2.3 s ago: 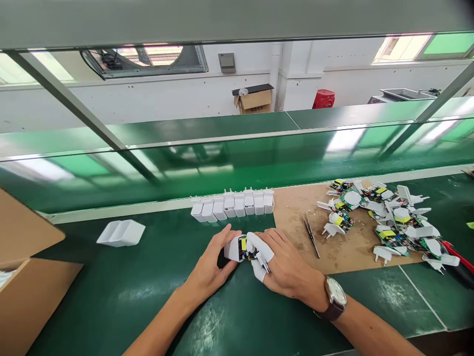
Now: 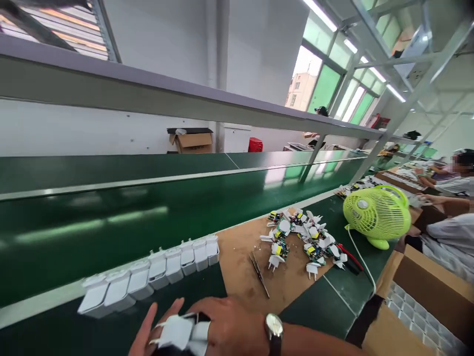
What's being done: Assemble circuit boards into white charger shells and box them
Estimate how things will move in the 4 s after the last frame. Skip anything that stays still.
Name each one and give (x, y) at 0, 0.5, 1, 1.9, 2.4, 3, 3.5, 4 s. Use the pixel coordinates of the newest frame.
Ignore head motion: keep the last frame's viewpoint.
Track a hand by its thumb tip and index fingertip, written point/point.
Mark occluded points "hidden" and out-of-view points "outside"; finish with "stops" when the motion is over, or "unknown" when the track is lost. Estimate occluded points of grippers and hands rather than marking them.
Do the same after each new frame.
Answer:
white charger shell: (178, 343) (178, 336) (182, 333) (184, 329) (175, 347) (182, 324) (182, 323) (182, 333)
circuit board with white plug cap: (179, 333) (175, 328) (174, 326) (185, 296) (182, 305) (179, 316) (177, 316) hidden
right hand: (189, 352)/(184, 333) (193, 341)/(176, 330) (189, 341)/(179, 327) (188, 325)/(179, 314) (182, 325)/(171, 340) (195, 329)/(170, 330) (195, 327)/(177, 322) (182, 323)/(166, 342)

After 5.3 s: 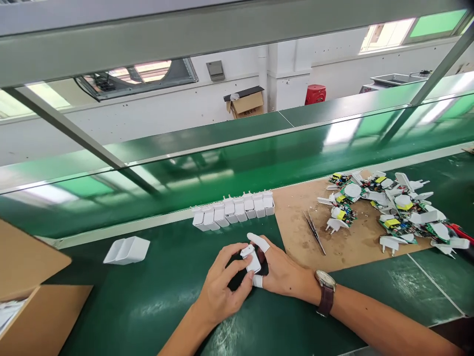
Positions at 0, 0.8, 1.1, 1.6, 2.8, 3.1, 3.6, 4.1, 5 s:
white charger shell: (251, 260) (191, 243) (185, 225) (189, 221) stops
white charger shell: (133, 250) (133, 250) (133, 250) (129, 249) (239, 254) stops
circuit board with white plug cap: (341, 216) (341, 216) (341, 216) (341, 216) (341, 216) (345, 214) (345, 202) (342, 206) (289, 250)
circuit board with yellow transformer: hidden hidden hidden hidden hidden hidden hidden (354, 196) (298, 234)
left hand: (247, 270)/(253, 262) (197, 251)/(190, 244) (187, 229)/(184, 223) (135, 247)/(131, 246) (242, 267)/(242, 262) (242, 268)/(242, 264) (242, 268)/(242, 263) (242, 268)/(242, 261) (313, 265)/(288, 227)
right hand: (251, 278)/(245, 236) (253, 274)/(248, 241) (256, 270)/(249, 240) (256, 265)/(247, 243) (358, 228)/(341, 215) (360, 221)/(350, 218) (361, 213)/(357, 215) (352, 216)/(340, 200) (313, 251)/(298, 233)

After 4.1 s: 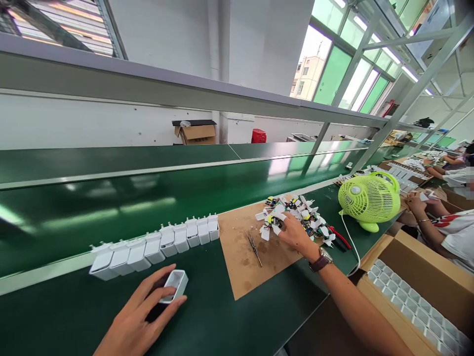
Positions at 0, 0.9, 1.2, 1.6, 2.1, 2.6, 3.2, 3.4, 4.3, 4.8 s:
circuit board with white plug cap: (272, 222) (229, 265) (229, 265) (233, 262) (233, 267) (218, 278) (204, 296) (198, 297) (203, 283) (202, 284)
circuit board with yellow transformer: (278, 213) (236, 248) (239, 245) (241, 242) (245, 238) (277, 229) stops
left hand: (177, 298)/(177, 292) (245, 268)/(228, 242) (246, 269)/(230, 243) (246, 270)/(233, 243) (238, 276)/(231, 247) (216, 290)/(214, 259) (208, 307)/(213, 278) (203, 306)/(210, 274) (201, 300)/(206, 270) (203, 299)/(206, 269)
right hand: (278, 227)/(270, 217) (247, 259)/(236, 245) (248, 256)/(237, 242) (249, 251)/(241, 239) (253, 243)/(244, 237) (287, 235)/(279, 232) (208, 296)/(206, 284) (204, 292)/(201, 284) (199, 290)/(202, 278) (199, 288)/(200, 280)

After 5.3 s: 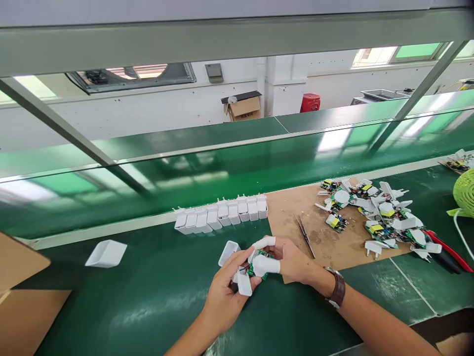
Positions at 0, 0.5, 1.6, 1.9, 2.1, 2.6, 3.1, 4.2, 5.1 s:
white charger shell: (229, 253) (233, 256) (230, 253) (230, 256) (230, 256) (233, 254) (236, 259) stops
circuit board with white plug cap: (254, 266) (278, 246) (260, 278) (256, 277) (254, 276) (248, 252) (247, 257) (249, 255) (231, 256)
left hand: (257, 276)/(256, 250) (245, 271)/(241, 254) (242, 268)/(235, 232) (240, 272)/(234, 232) (238, 273)/(232, 232) (232, 268)/(227, 231) (236, 267)/(233, 238) (237, 266)/(237, 238) (231, 259)/(231, 232)
right hand: (255, 263)/(253, 257) (262, 258)/(262, 241) (278, 272)/(258, 253) (274, 270)/(254, 253) (271, 274)/(247, 260) (264, 260)/(251, 239) (265, 264)/(248, 243) (265, 265)/(247, 244) (254, 265)/(237, 254)

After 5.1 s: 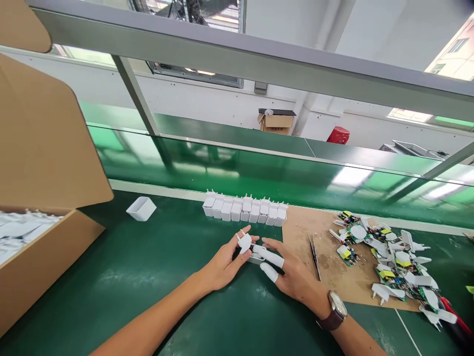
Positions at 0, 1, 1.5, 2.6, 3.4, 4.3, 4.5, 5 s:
white charger shell: (253, 254) (258, 253) (258, 256) (259, 257) (263, 258) (259, 262) stops
left hand: (249, 251)/(253, 228) (261, 275)/(255, 229) (255, 258)/(259, 241) (256, 269)/(248, 225) (260, 268)/(258, 239) (264, 274)/(265, 263) (262, 270)/(261, 265) (259, 284)/(257, 269)
right hand: (268, 264)/(258, 248) (271, 270)/(259, 254) (265, 268)/(255, 255) (272, 267)/(260, 254) (270, 251)/(256, 252) (256, 278)/(265, 233) (256, 279)/(264, 235) (258, 273)/(262, 239)

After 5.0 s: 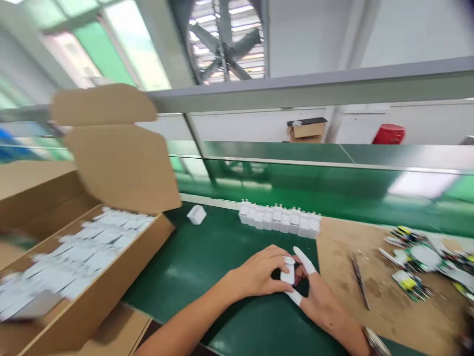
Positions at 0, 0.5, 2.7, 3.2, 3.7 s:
white charger shell: (288, 271) (219, 218) outside (42, 310) hidden
left hand: (291, 295)/(289, 278) (224, 227)/(222, 223) (4, 318)/outside (52, 320)/(37, 275) (132, 238)/(127, 212)
right hand: (291, 284)/(293, 250) (296, 288)/(288, 260) unknown

